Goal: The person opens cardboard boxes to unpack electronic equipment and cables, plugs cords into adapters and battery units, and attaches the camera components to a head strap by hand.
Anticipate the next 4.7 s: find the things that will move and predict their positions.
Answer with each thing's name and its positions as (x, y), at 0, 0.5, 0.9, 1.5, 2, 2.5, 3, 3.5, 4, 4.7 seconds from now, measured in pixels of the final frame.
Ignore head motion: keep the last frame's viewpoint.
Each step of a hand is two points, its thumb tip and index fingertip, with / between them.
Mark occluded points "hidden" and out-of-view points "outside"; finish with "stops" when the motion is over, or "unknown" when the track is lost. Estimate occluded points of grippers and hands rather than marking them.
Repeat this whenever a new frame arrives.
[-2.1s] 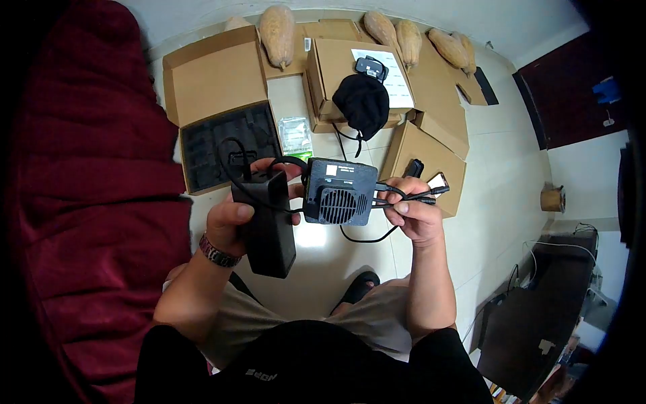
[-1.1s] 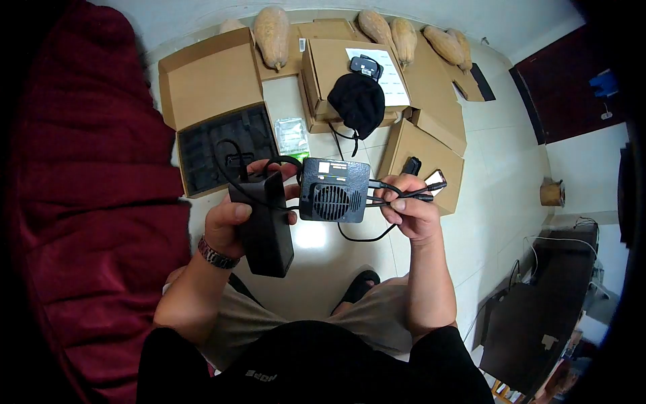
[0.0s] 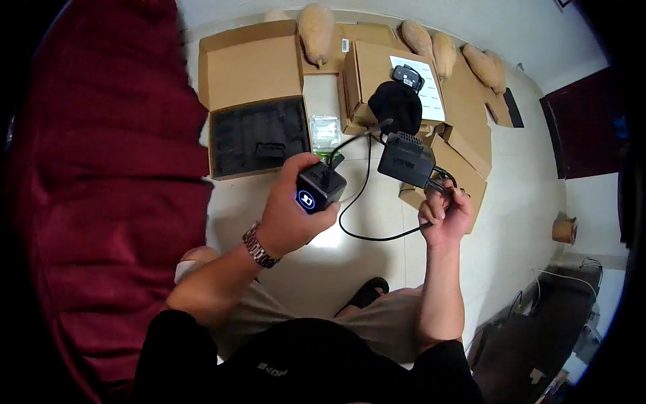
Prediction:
black power bank with round display: (319, 189) (316, 191) (322, 197) (318, 190) (333, 207) (338, 225) (334, 232) (331, 243) (330, 229) (339, 235)
black fan-cooled unit with cables: (407, 161) (391, 168) (389, 165) (400, 188) (399, 213) (397, 258) (386, 269) (391, 270) (383, 255) hidden
left hand: (332, 207)/(317, 160) (328, 204)/(311, 159) (339, 208)/(320, 166) (327, 200)/(313, 160) (327, 218)/(340, 183) (328, 232)/(353, 205) (325, 237)/(351, 210) (318, 254)/(343, 225) (323, 240)/(345, 211) (329, 245)/(351, 216)
right hand: (457, 193)/(450, 183) (449, 194)/(440, 186) (442, 189)/(435, 186) (447, 198)/(441, 201) (425, 204)/(422, 202) (385, 211)/(391, 174) (354, 240)/(358, 242) (357, 245)/(359, 245) (354, 232)/(357, 237) (361, 236)/(361, 240)

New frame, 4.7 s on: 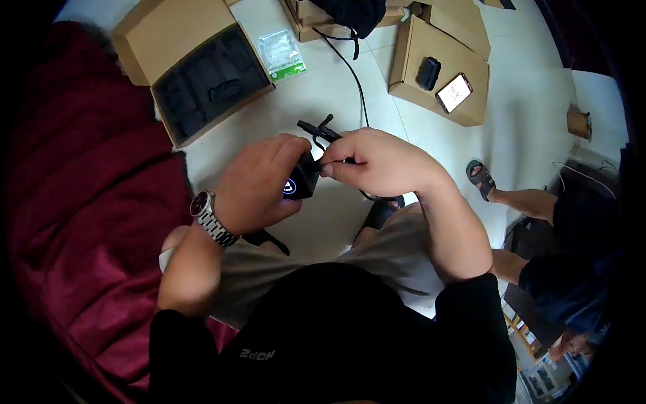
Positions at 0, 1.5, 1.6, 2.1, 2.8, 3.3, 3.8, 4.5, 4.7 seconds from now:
black power bank with round display: (301, 177) (284, 181) (285, 182) (289, 182) (274, 163) (281, 168) stops
black fan-cooled unit with cables: hidden (431, 95) (431, 95) (435, 105) (418, 99) (410, 104) (414, 99) (415, 98) (419, 93)
left hand: (295, 192)/(307, 147) (302, 175)/(290, 120) (300, 172)/(290, 120) (307, 172)/(295, 123) (301, 155)/(269, 114) (309, 162)/(279, 122) stops
right hand: (329, 171)/(334, 173) (543, 80)/(532, 80) (543, 82)/(533, 82) (552, 91)/(541, 90) (533, 75)/(514, 71) (525, 69)/(502, 66) (524, 71)/(504, 66) (523, 69)/(501, 66) (530, 78)/(513, 73)

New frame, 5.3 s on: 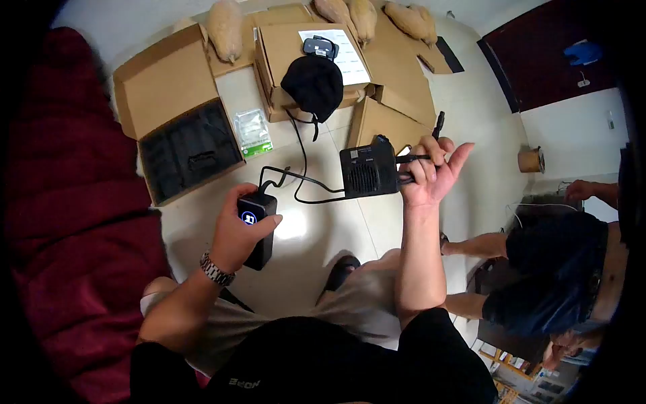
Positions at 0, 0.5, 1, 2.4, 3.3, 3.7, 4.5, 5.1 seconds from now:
black power bank with round display: (257, 227) (260, 228) (260, 229) (260, 219) (277, 230) stops
black fan-cooled unit with cables: (369, 169) (375, 185) (373, 187) (353, 190) hidden hidden (331, 227) (332, 212)
left hand: (279, 219)/(257, 191) (280, 224)/(260, 191) (278, 225)/(260, 192) (282, 228)/(260, 193) (287, 247)/(276, 204) (286, 248)/(277, 204) (284, 241)/(278, 201) (276, 238)/(277, 204)
right hand: (471, 147)/(452, 150) (486, 156)/(463, 164) (486, 157)/(461, 164) (466, 144)/(426, 156) (291, 220)/(300, 222) (290, 220)/(300, 223) (303, 214)/(308, 218) (298, 227)/(305, 228)

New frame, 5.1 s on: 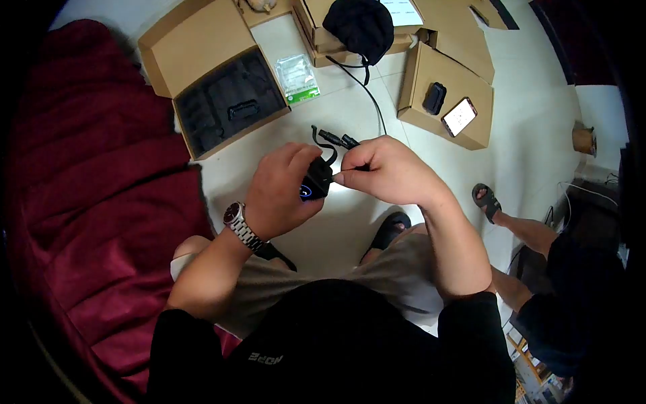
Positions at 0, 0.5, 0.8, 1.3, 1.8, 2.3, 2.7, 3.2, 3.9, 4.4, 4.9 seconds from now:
black power bank with round display: (316, 180) (311, 178) (293, 165) (287, 178) (289, 177) (293, 163) (314, 177) (323, 177) (325, 153) (363, 144) (360, 146)
black fan-cooled unit with cables: (383, 164) (385, 150) (386, 143) (419, 129) (424, 131) (411, 136) hidden hidden (441, 163) (458, 137) (455, 126)
left hand: (318, 192)/(318, 152) (314, 190)/(310, 150) (315, 178)/(293, 136) (314, 176)/(282, 138) (317, 176)/(286, 137) (316, 176)/(289, 136) (321, 190)/(312, 152) (334, 194)/(330, 152) (344, 161)/(327, 133) (376, 149)/(368, 125) (372, 150)/(366, 135)
right hand: (342, 180)/(351, 181) (329, 177)/(339, 179) (415, 69)/(402, 95) (535, 106)/(515, 124) (542, 112)/(519, 126) (497, 92)/(467, 119) (329, 181)/(336, 173) (347, 175)/(353, 174) (430, 124)/(426, 131) (450, 100)/(444, 108) (447, 84)/(439, 95)

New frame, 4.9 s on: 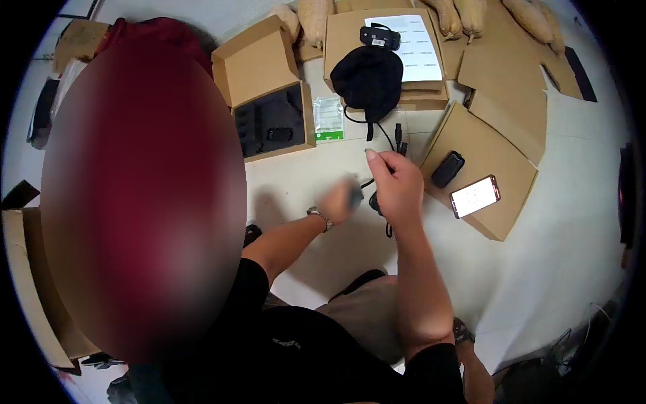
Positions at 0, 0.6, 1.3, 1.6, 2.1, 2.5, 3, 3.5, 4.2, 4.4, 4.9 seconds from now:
black fan-cooled unit with cables: (376, 202) (391, 207) (392, 206) (400, 198) (280, 150) (220, 116) (257, 160) (258, 179) (253, 171) (251, 168) (246, 159)
black cap with mounted camera: (368, 77) (368, 77) (369, 48) (289, 27) (198, 86) (209, 91) (252, 122) (258, 145) (244, 161) (240, 153) (234, 154)
small black camera cover: (279, 134) (279, 134) (279, 134) (279, 134) (279, 134) (279, 134) hidden hidden (282, 133) (279, 134) (226, 89)
left hand: (352, 202)/(352, 187) (345, 108)/(333, 98) (345, 39)/(339, 35) (273, 20)/(283, 20) (189, 93)/(205, 92) (191, 97)/(209, 92) (234, 117)/(233, 111) (235, 134)/(234, 125) (276, 140)/(281, 127) (272, 144)/(277, 128) (221, 102)/(230, 79)
right hand: (373, 154)/(374, 164) (397, 167)/(396, 175) (417, 184)/(414, 181) (440, 190)/(431, 182) (259, 137)/(273, 130) (214, 75)/(218, 78) (259, 122)/(270, 117) (259, 128)/(267, 139) (219, 177)/(223, 170) (214, 170)/(219, 162) (225, 183)/(221, 154)

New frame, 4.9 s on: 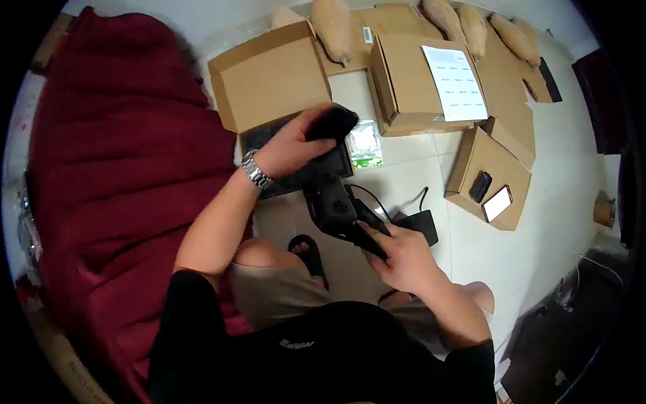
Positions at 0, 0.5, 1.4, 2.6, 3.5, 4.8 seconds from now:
black fan-cooled unit with cables: (416, 228) hidden hidden hidden hidden (459, 187)
black cap with mounted camera: (348, 214) (388, 233) (380, 238) (392, 241) (404, 226) (362, 152)
small black camera cover: (332, 125) (372, 179) (388, 193) (391, 194) (406, 148) hidden
left hand: (334, 146)/(337, 111) (358, 148)/(383, 164) (374, 234)/(403, 183) (381, 224)/(411, 186) (391, 181)/(393, 132) (327, 101)/(336, 98)
right hand: (373, 257)/(361, 222) (398, 257)/(392, 242) (411, 261)/(409, 239) (411, 266)/(403, 254) (436, 235)/(416, 215) (514, 170)/(511, 154)

